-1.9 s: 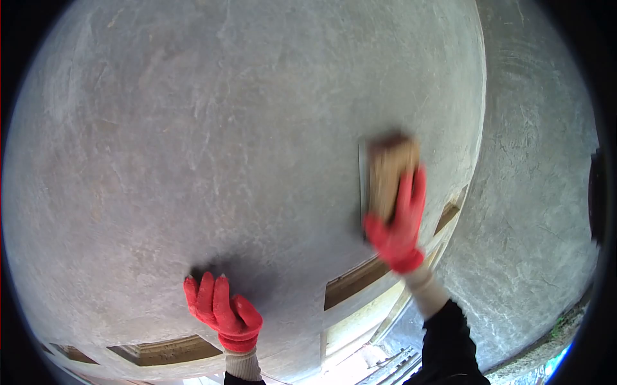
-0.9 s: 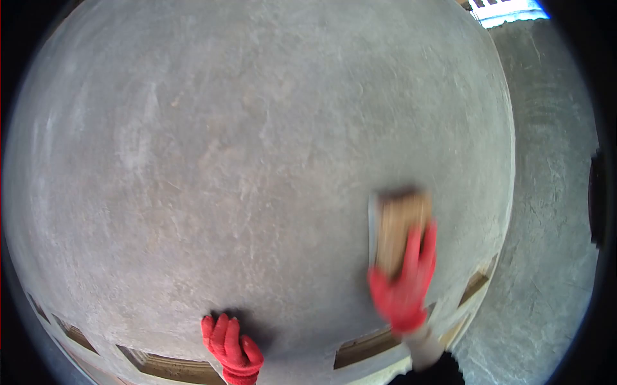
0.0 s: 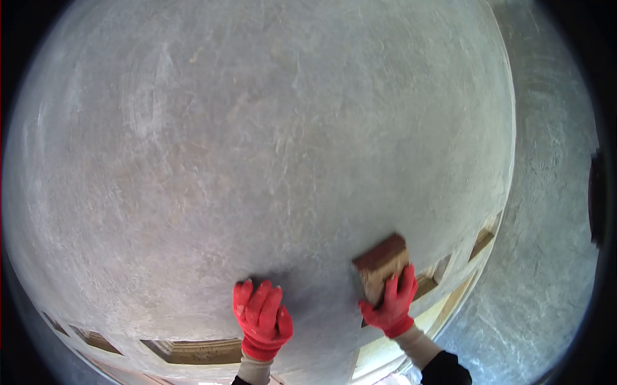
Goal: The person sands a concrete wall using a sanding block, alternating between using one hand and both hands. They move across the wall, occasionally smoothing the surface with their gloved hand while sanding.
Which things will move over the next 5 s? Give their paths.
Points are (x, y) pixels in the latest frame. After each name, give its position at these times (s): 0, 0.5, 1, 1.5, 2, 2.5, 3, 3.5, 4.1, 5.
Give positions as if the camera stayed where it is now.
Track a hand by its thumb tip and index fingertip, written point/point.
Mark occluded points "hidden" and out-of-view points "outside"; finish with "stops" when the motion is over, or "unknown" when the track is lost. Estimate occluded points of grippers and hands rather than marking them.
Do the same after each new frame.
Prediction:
wooden sanding block: (383, 271) (374, 129) (338, 36) (323, 219) (306, 276) (252, 9) (305, 44) (83, 20) outside outside
left hand: (276, 307)/(277, 287) (249, 314)/(242, 294) (244, 315)/(238, 296) (248, 321)/(248, 306) (240, 339)/(233, 326) (248, 193)/(204, 120) (355, 102)/(315, 36) unknown
right hand: (361, 293)/(393, 264) (351, 163)/(395, 111) (321, 59)/(358, 13) (309, 255)/(333, 210) (296, 290)/(311, 259) (243, 4)/outside (356, 99)/(358, 65) (346, 294)/(347, 272) (342, 299)/(342, 286) (376, 200)/(373, 175)

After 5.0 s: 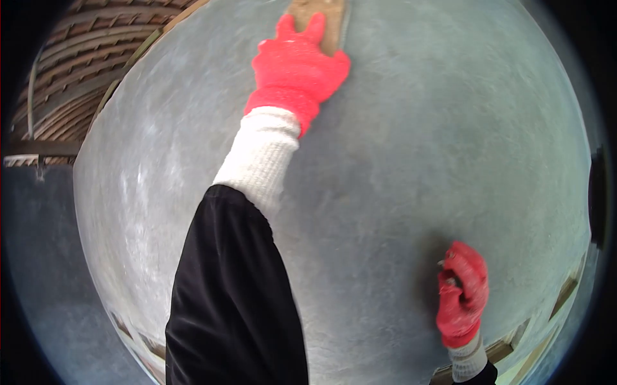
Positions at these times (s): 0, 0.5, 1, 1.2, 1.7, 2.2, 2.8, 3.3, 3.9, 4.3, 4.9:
wooden sanding block: (316, 24) (265, 11) (180, 62) outside (156, 107) (128, 170) (137, 132) (166, 148) hidden hidden (394, 284)
left hand: (324, 54)/(291, 21) (291, 28)/(258, 12) (202, 50)/(189, 55) (313, 3)/outside (175, 105)/(151, 103) (140, 160)/(125, 155) (160, 117)/(148, 109) (207, 162)/(182, 141) unknown
right hand: (449, 280)/(445, 259) (443, 283)/(440, 259) (445, 288)/(440, 270) (448, 288)/(441, 272) (447, 294)/(440, 273) (455, 291)/(452, 264) (469, 279)/(468, 250) (407, 289)/(411, 253) unknown

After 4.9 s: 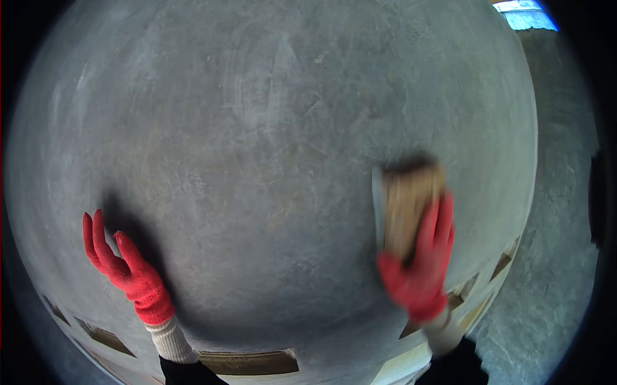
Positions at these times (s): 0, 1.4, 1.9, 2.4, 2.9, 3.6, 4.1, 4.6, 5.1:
wooden sanding block: (410, 214) (397, 306) (360, 26) (348, 197) (359, 313) (343, 308) (292, 24) (319, 302) (304, 153)
left hand: (115, 231)/(96, 209) (126, 245)/(109, 222) (138, 256)/(125, 230) (141, 250)/(129, 226) (138, 251)/(128, 228) (142, 254)/(131, 229) (134, 257)/(122, 236) (145, 255)/(135, 231) (142, 263)/(120, 243)
right hand: (383, 248)/(434, 196) (374, 329)/(409, 306) (344, 12)/outside (332, 206)/(369, 153) (338, 327)/(378, 307) (322, 320)/(359, 298) (252, 15)/outside (301, 328)/(330, 302) (296, 163)/(330, 103)

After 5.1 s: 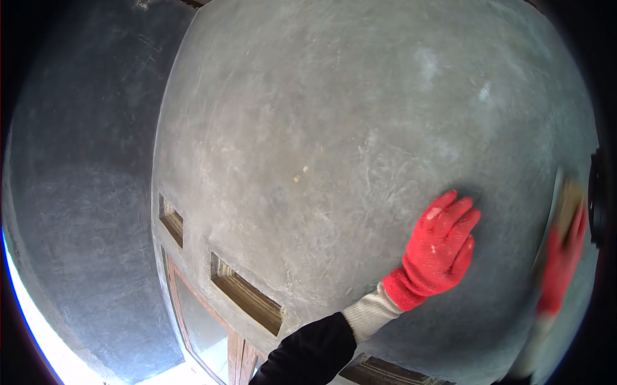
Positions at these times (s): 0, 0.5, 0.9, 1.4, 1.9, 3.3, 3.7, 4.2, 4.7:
wooden sanding block: (564, 219) (556, 160) (468, 355) (557, 169) (526, 191) (491, 169) (433, 300) (482, 146) (442, 198)
left hand: (463, 236)/(475, 209) (427, 222)/(434, 197) (410, 207)/(422, 180) (412, 208)/(422, 180) (405, 198)/(411, 168) (373, 189)/(383, 160) (360, 184)/(366, 155) (359, 189)/(368, 161) (357, 180)/(363, 154)
right hand: (560, 223)/(581, 201) (552, 148)/(571, 131) (438, 368)/(479, 360) (549, 162)/(575, 143) (515, 188)/(549, 161) (476, 168)/(517, 136) (403, 314)/(449, 296) (465, 144)/(504, 115) (423, 210)/(464, 176)

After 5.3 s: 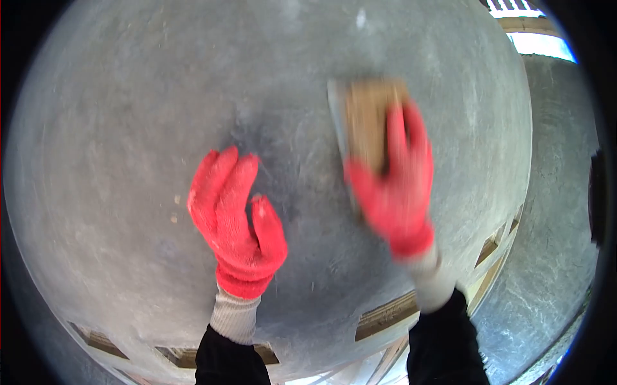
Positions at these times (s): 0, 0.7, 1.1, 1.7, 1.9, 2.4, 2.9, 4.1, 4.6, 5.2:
wooden sanding block: (371, 140) (378, 133) (328, 12) outside outside outside outside hidden (488, 103) hidden
left hand: (251, 195)/(247, 152) (407, 230)/(390, 191) (342, 62)/(336, 7) outside outside outside (441, 4)/outside unknown
right hand: (349, 158)/(396, 102) (373, 156)/(395, 116) (433, 226)/(444, 193) (436, 259)/(441, 239) (430, 262)/(435, 242) (427, 269)/(433, 246) (429, 263)/(439, 241) unknown

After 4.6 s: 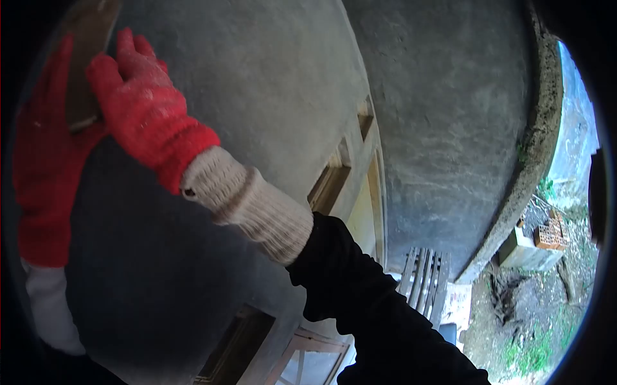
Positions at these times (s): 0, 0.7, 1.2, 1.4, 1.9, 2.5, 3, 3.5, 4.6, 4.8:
wooden sanding block: (89, 58) hidden hidden hidden (307, 46) outside outside outside outside outside

